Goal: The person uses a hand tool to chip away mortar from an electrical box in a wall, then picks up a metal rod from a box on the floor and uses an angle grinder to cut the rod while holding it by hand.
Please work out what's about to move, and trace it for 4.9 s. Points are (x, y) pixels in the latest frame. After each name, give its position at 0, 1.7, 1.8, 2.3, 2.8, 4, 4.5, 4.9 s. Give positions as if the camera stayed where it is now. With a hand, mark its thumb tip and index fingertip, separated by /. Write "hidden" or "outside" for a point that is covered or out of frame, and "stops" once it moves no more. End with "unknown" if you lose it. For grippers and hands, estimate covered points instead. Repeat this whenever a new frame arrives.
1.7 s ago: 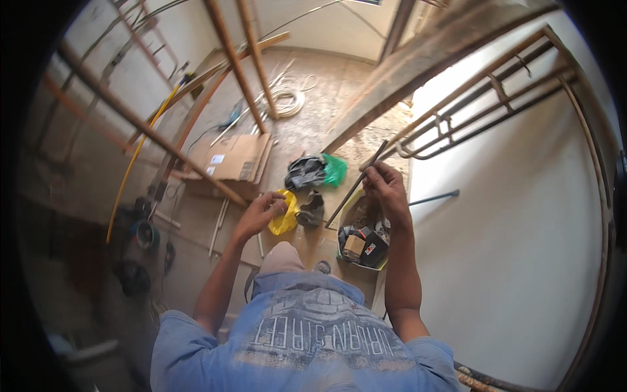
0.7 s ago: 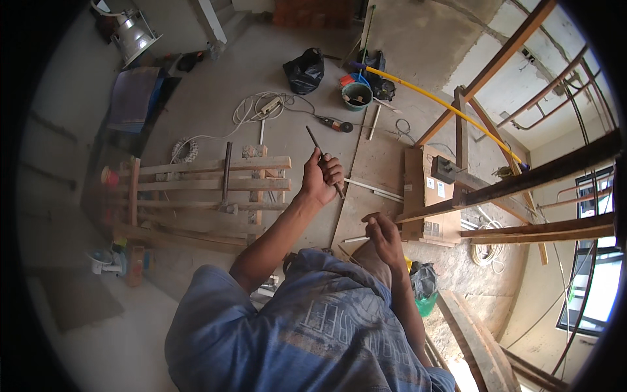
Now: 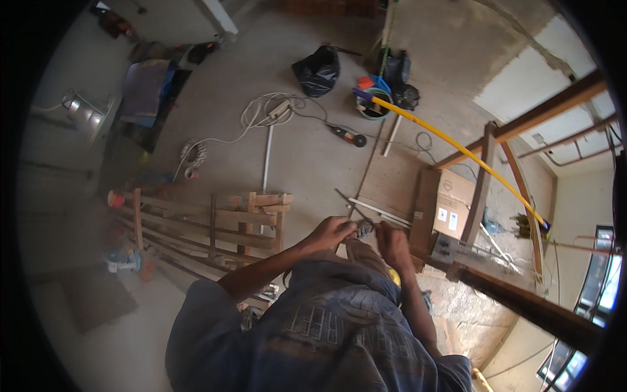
thin metal rod: (359, 211) (367, 96) (370, 98) (399, 63) hidden (290, 124) (329, 141) (341, 133)
long yellow pole with purple tip: (468, 154) (468, 154) (446, 152) (457, 119) (448, 121) hidden hidden hidden
left hand: (353, 225)/(353, 227) (371, 105)/(369, 112) (369, 109)/(365, 108) (394, 66)/(391, 64) (303, 83)/(300, 80) (294, 132)/(283, 126) (332, 141)/(324, 144) (343, 131)/(335, 135)
right hand: (377, 226)/(379, 230) (306, 147)/(306, 155) (296, 147)/(296, 153) (273, 142)/(270, 146) (272, 133)/(268, 137) (318, 153)/(318, 155) (349, 137)/(351, 142) (353, 141)/(353, 143)

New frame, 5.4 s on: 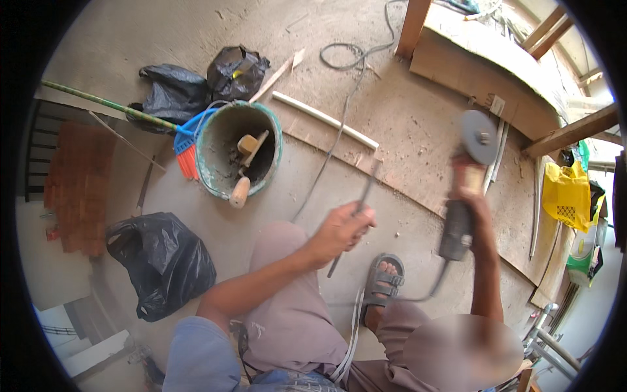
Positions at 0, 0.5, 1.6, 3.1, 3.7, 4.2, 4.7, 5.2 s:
thin metal rod: (355, 218) (357, 297) (430, 180) (271, 115) (402, 197) (433, 274) (442, 309) (455, 296)
red and black angle grinder: (467, 186) (521, 256) (476, 264) (471, 256) (496, 268) (503, 306) (502, 322) (503, 319)
left hand: (370, 211)/(373, 229) (386, 297)/(377, 305) (449, 174)/(450, 178) (293, 117)/(296, 115) (419, 192)/(405, 207) (452, 271)/(444, 276) (455, 316)/(454, 303) (457, 320)/(454, 306)
right hand: (467, 188)/(457, 186) (521, 253)/(508, 244) (480, 266)/(466, 255) (476, 270)/(453, 259) (492, 274)/(471, 260) (496, 284)/(485, 269) (493, 307)/(486, 291) (494, 308)/(486, 291)

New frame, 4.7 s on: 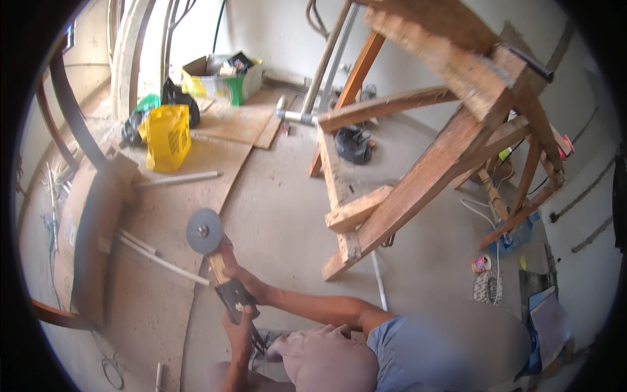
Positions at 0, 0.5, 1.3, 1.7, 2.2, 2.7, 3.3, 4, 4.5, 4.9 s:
thin metal rod: (245, 321) (228, 315) outside hidden hidden hidden hidden hidden hidden (507, 31)
red and black angle grinder: (223, 269) (223, 267) (170, 315) (592, 308) outside outside outside outside outside (509, 34)
left hand: (246, 307)/(242, 303) (246, 307)/(243, 304) outside unknown
right hand: (224, 269)/(217, 278) (227, 264)/(218, 276) (162, 337)/(152, 287) unknown

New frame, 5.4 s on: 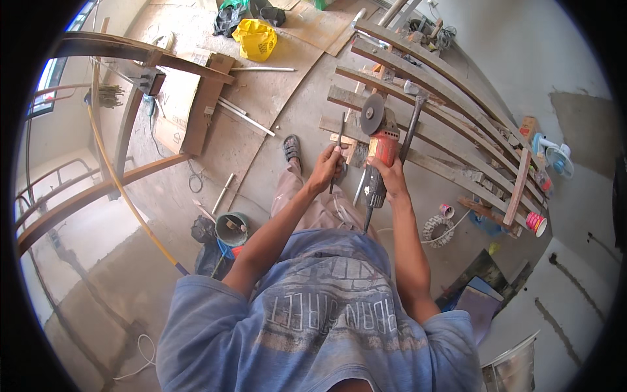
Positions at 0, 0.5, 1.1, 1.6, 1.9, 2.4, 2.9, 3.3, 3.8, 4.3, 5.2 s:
thin metal rod: (337, 152) (328, 148) (330, 146) (332, 146) (332, 148) (305, 147) (318, 145) (315, 147) (290, 146) (277, 147) (271, 150)
red and black angle grinder: (380, 152) (358, 130) (359, 117) (363, 117) (364, 120) (372, 122) (380, 140) (376, 149) (376, 148) (368, 142) (362, 135)
left hand: (338, 146)/(346, 148) (327, 145)/(337, 149) (330, 141)/(338, 144) (332, 140)/(338, 143) (331, 146)/(341, 147) (304, 154)/(307, 152) (321, 149)/(325, 153) (314, 153)/(315, 153) (291, 151)/(289, 147) (278, 153)/(277, 148) (272, 155)/(272, 151)
right hand: (370, 159)/(375, 149) (349, 141)/(354, 127) (350, 126)/(355, 112) (355, 126)/(359, 114) (355, 129)/(360, 117) (364, 131)/(367, 120) (370, 154)/(378, 132) (366, 162)/(379, 140) (366, 164)/(377, 139) (362, 163)/(369, 132) (358, 157)/(365, 122)

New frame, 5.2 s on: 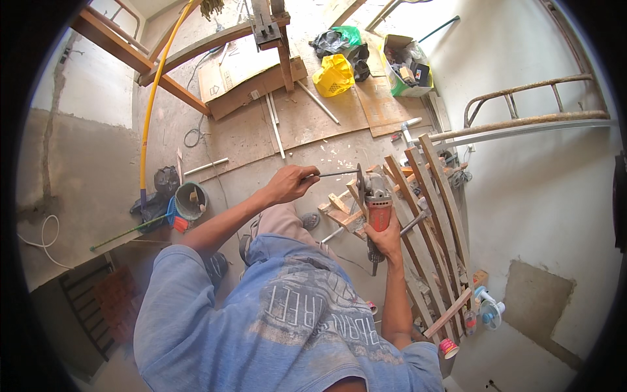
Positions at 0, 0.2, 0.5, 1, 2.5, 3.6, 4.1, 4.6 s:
thin metal rod: (317, 175) (317, 176) (315, 176) (310, 177) (308, 178) (318, 181) (323, 193) (321, 194)
left hand: (317, 180)/(316, 176) (316, 181)/(316, 177) (314, 181)/(314, 177) (311, 181)/(309, 178) (309, 182)/(307, 178) (318, 183)/(315, 184) (321, 193)/(323, 198) (324, 197)/(328, 195)

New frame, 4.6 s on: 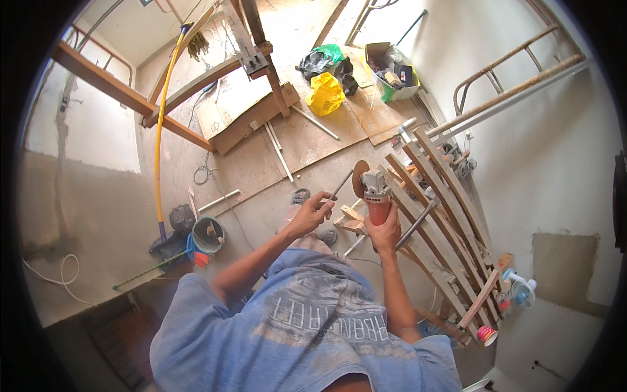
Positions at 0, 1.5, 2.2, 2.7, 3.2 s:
thin metal rod: (329, 200) (333, 204) (351, 188) (360, 206) (361, 205)
red and black angle grinder: (377, 204) (379, 205) (399, 225) (392, 205) (390, 194)
left hand: (333, 201)/(337, 200) (336, 197)/(342, 203) (351, 193)/(355, 190) (359, 214)/(360, 205) (361, 210)/(366, 208)
right hand: (369, 215)/(392, 199) (370, 216)/(391, 204) (388, 228)/(399, 221) (383, 211)/(391, 201) (381, 201)/(389, 189)

